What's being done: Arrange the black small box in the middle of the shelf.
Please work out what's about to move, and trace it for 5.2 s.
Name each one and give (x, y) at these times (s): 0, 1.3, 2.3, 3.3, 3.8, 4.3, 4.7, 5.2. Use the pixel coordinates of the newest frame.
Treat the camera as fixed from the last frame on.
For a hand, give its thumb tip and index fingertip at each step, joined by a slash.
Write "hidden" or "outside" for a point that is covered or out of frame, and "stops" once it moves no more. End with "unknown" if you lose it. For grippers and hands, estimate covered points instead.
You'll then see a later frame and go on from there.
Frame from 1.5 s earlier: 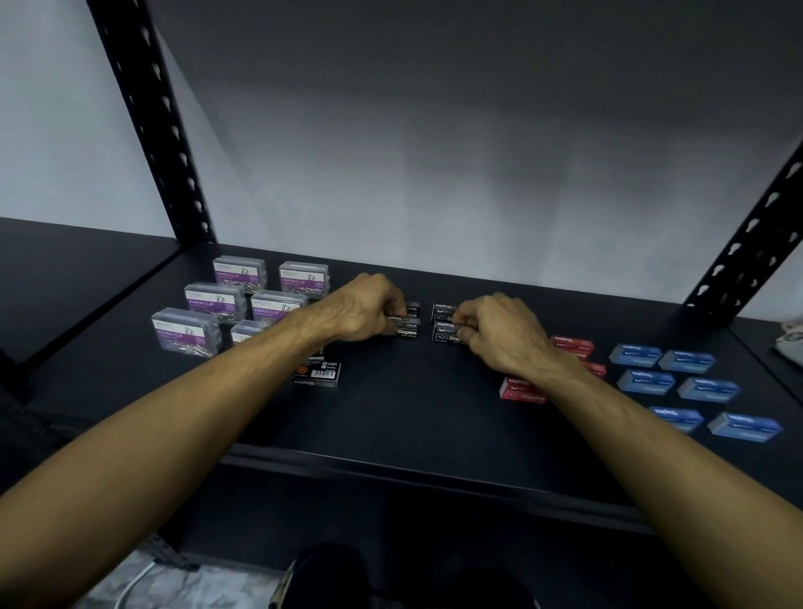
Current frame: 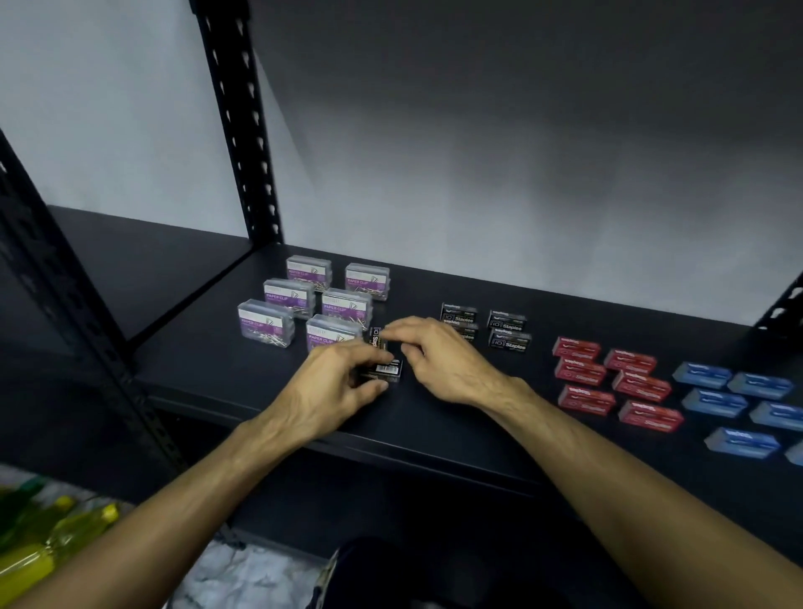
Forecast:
black staples box: (383, 369) (410, 378) (417, 368) (417, 369) (414, 371) (412, 371) (415, 371) (440, 362)
black staples box: (378, 338) (463, 379) (469, 382) (469, 383) (469, 369) (479, 388) (478, 389) (498, 372)
left hand: (386, 383)/(393, 355) (410, 389)/(421, 363) (410, 353)/(425, 342) (416, 370)/(428, 349) (399, 370)/(424, 351) (385, 365)/(417, 344) (405, 373)/(422, 349) (433, 357)/(444, 344)
right hand: (406, 345)/(380, 334) (487, 387)/(470, 375) (474, 384)/(476, 367) (469, 380)/(472, 376) (463, 378)/(475, 375) (484, 403)/(472, 358) (481, 390)/(471, 359) (504, 368)/(498, 359)

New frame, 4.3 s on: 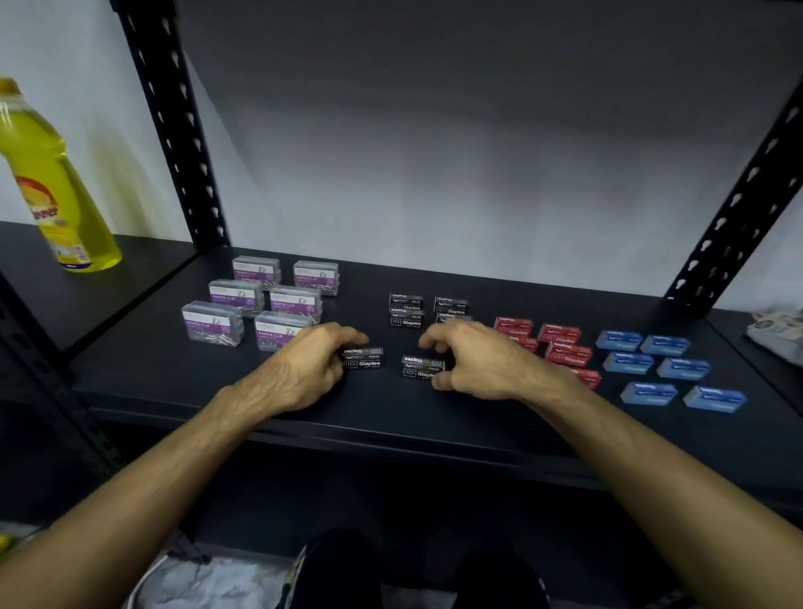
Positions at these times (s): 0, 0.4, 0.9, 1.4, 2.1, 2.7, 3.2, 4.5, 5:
black staples box: (363, 358) (366, 358) (389, 348) (404, 341) (400, 341) stops
black staples box: (423, 367) (422, 367) (441, 352) (445, 342) stops
clear purple-label clip box: (212, 324) (212, 324) (212, 324) (212, 324) (212, 324) (210, 325) (228, 328) (252, 334) (252, 334)
clear purple-label clip box: (282, 330) (282, 330) (282, 330) (282, 330) (282, 330) (277, 334) (281, 336) (301, 340) (301, 340)
clear purple-label clip box: (236, 296) (236, 296) (236, 296) (236, 296) (236, 296) (236, 296) (236, 296) (261, 302) (261, 313)
clear purple-label clip box: (295, 303) (295, 303) (295, 303) (295, 303) (295, 303) (295, 303) (295, 303) (301, 306) (306, 318)
left hand: (335, 354)/(366, 332) (355, 361)/(371, 337) (381, 344)/(392, 331) (395, 338)/(406, 324) (256, 288)/(255, 274) (218, 323)/(223, 301) (230, 324)/(235, 301) (256, 281)/(264, 281) (256, 296)/(267, 293)
right hand: (429, 380)/(418, 341) (426, 369)/(417, 342) (447, 348)/(443, 341) (455, 338)/(452, 337) (319, 320)/(317, 293) (281, 325)/(268, 307) (286, 328)/(273, 307) (299, 291)/(284, 287) (298, 303)/(287, 299)

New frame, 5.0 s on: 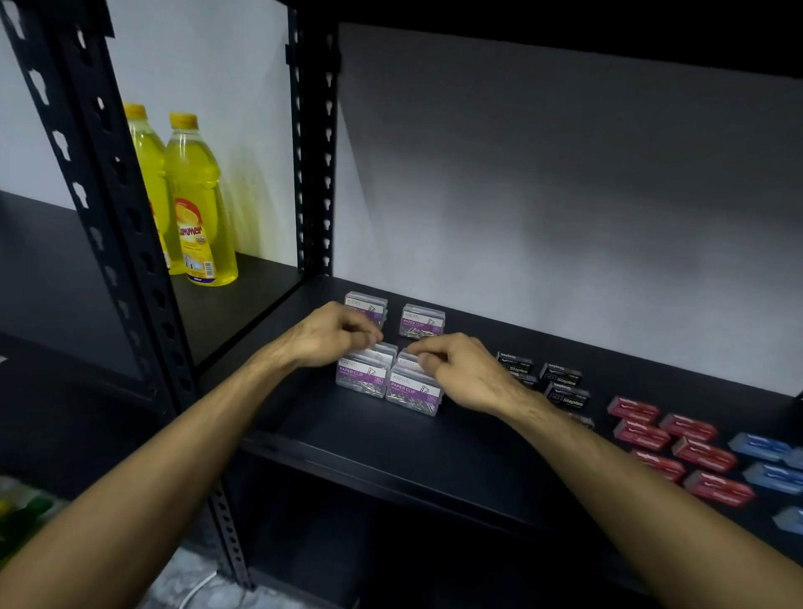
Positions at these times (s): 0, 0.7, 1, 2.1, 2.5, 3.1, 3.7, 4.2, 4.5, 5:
black staples box: (583, 421) (583, 421) (583, 421) (583, 421) (583, 421) (583, 421) (583, 421) (583, 421) (572, 423) (550, 430)
clear purple-label clip box: (366, 308) (366, 308) (366, 308) (379, 318) (377, 335) stops
clear purple-label clip box: (423, 321) (423, 321) (423, 321) (418, 328) (421, 344) (418, 349) (426, 349) stops
left hand: (373, 337)/(382, 335) (369, 375)/(383, 339) (365, 373)/(381, 339) (381, 299)/(387, 297) (378, 315)/(387, 318) (375, 323)/(382, 325) (402, 285)/(405, 285) (526, 397)/(530, 376) (522, 410)/(528, 395) (512, 419)/(514, 412)
right hand: (421, 353)/(406, 346) (411, 394)/(404, 343) (409, 392)/(403, 340) (431, 310)/(416, 306) (433, 325)/(413, 327) (436, 336)/(413, 336) (476, 336)/(458, 327) (568, 384)/(558, 373) (576, 418)/(560, 401) (561, 425)/(543, 409)

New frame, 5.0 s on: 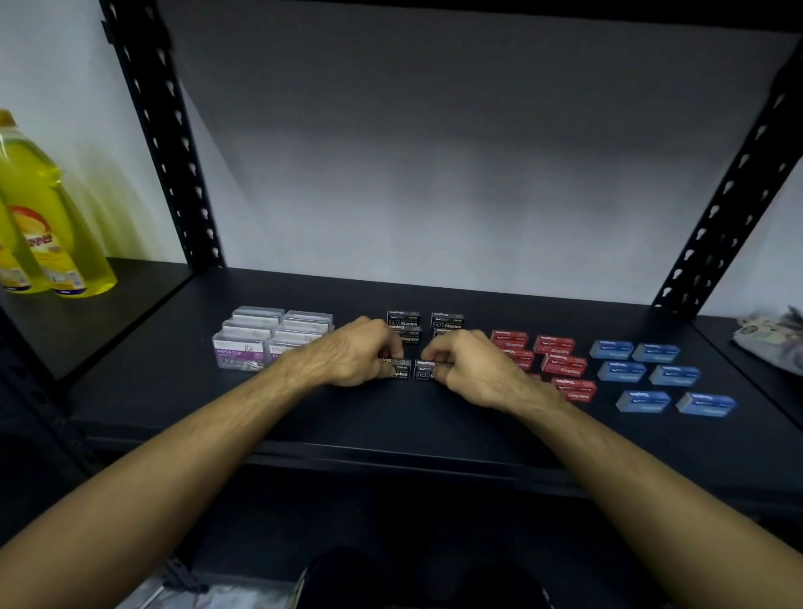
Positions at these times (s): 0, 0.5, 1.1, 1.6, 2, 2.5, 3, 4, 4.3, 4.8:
black staples box: (405, 335) (405, 335) (405, 333) (406, 336) (406, 336) (400, 343) (394, 357) stops
black staples box: (442, 334) (442, 334) (448, 337) (444, 337) (436, 338) (430, 345) (428, 358) stops
left hand: (395, 368)/(398, 361) (394, 368)/(400, 364) (413, 325)/(412, 312) (404, 332)/(413, 323) (401, 332)/(416, 327) (400, 332)/(411, 331) (393, 344)/(407, 352) (396, 375)/(405, 360) (391, 371)/(399, 358) (404, 339)/(400, 322)
right hand: (437, 364)/(422, 353) (431, 366)/(417, 357) (451, 323)/(448, 315) (454, 332)/(442, 324) (444, 334)/(431, 328) (433, 333)/(420, 331) (429, 347)/(414, 347) (419, 377)/(412, 353) (418, 375)/(411, 354) (413, 361)/(418, 332)

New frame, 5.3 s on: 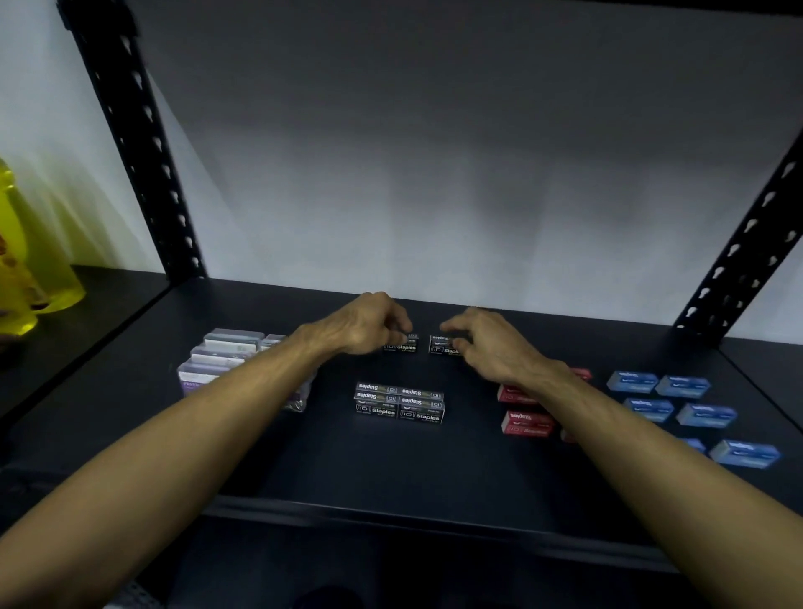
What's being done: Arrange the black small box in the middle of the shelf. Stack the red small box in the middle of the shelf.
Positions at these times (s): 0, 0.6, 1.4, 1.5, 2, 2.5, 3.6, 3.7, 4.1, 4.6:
black staples box: (403, 343) (402, 348) (383, 380) stops
black staples box: (444, 345) (434, 350) (421, 385) stops
left hand: (403, 339)/(407, 331) (401, 345)/(410, 341) (377, 367)/(394, 374) (378, 369)/(393, 376) (384, 374)/(396, 379) (376, 409)/(395, 378) (362, 273)/(367, 267) (376, 274)/(382, 268) (509, 375)/(511, 369) (538, 429)/(539, 410)
right hand: (454, 339)/(442, 324) (440, 339)/(424, 336) (426, 371)/(407, 380) (424, 372)/(407, 381) (422, 374)/(405, 381) (411, 421)/(404, 381) (423, 397)/(423, 353) (445, 381)/(446, 353) (573, 393)/(560, 373) (595, 436)/(578, 418)

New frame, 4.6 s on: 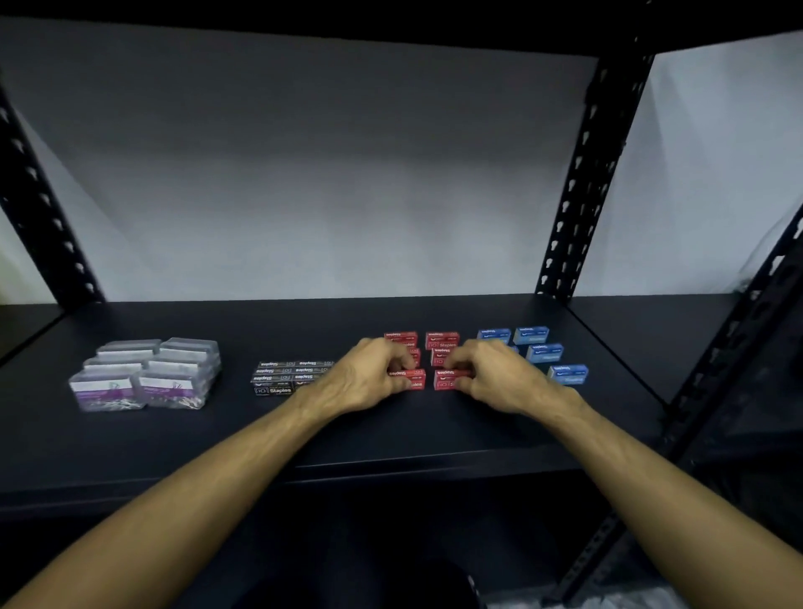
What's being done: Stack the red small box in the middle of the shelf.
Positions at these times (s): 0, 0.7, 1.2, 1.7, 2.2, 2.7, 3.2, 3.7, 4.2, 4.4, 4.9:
red staples box: (410, 357) (410, 357) (410, 357) (404, 359) (404, 363) (403, 367) stops
red staples box: (442, 358) (442, 358) (442, 358) (447, 357) (436, 360) (434, 364) (437, 371) stops
left hand: (412, 382)/(414, 368) (408, 382)/(411, 372) (396, 336)/(398, 336) (409, 350)/(412, 346) (409, 354)/(412, 356) (407, 356)/(410, 359) (407, 363)/(411, 365) (405, 363)/(411, 367) (398, 325)/(398, 320) (402, 332)/(403, 327) (405, 335)/(409, 337)
right hand: (454, 379)/(442, 369) (437, 380)/(427, 367) (457, 338)/(452, 327) (454, 343)/(438, 343) (436, 347)/(423, 347) (433, 348)/(420, 357) (435, 354)/(422, 358) (439, 354)/(425, 360) (450, 325)/(437, 320) (448, 324)/(433, 320) (438, 329)/(425, 331)

